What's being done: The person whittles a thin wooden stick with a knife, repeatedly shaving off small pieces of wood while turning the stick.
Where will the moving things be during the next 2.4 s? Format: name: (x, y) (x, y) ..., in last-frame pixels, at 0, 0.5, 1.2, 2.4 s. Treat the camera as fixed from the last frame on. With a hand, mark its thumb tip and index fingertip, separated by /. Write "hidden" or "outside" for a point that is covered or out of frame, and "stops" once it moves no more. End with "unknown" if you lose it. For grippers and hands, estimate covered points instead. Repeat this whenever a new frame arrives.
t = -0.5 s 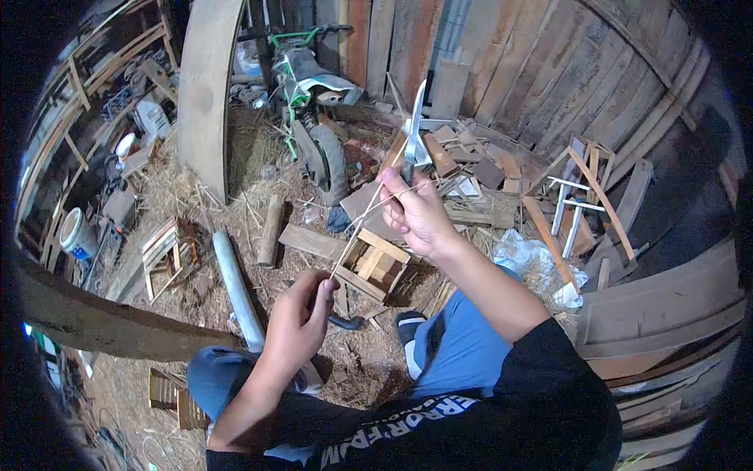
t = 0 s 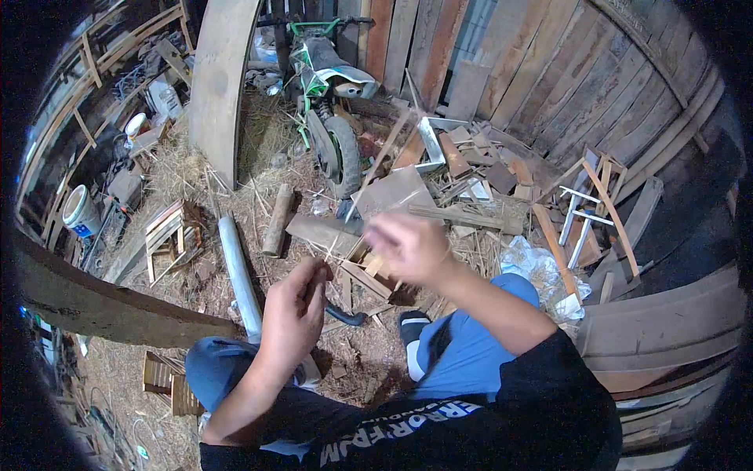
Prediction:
knife with dark handle: (438, 139) (435, 136) (369, 180) (391, 188)
thin wooden stick: (365, 186) (352, 214) (368, 190) hidden
left hand: (322, 276)/(323, 277) (312, 289)/(311, 291) (329, 272)/(335, 273) (242, 234)/(244, 206)
right hand: (373, 232)/(377, 228) (445, 150)/(435, 169) (385, 199)/(359, 187) (383, 233)/(396, 223)

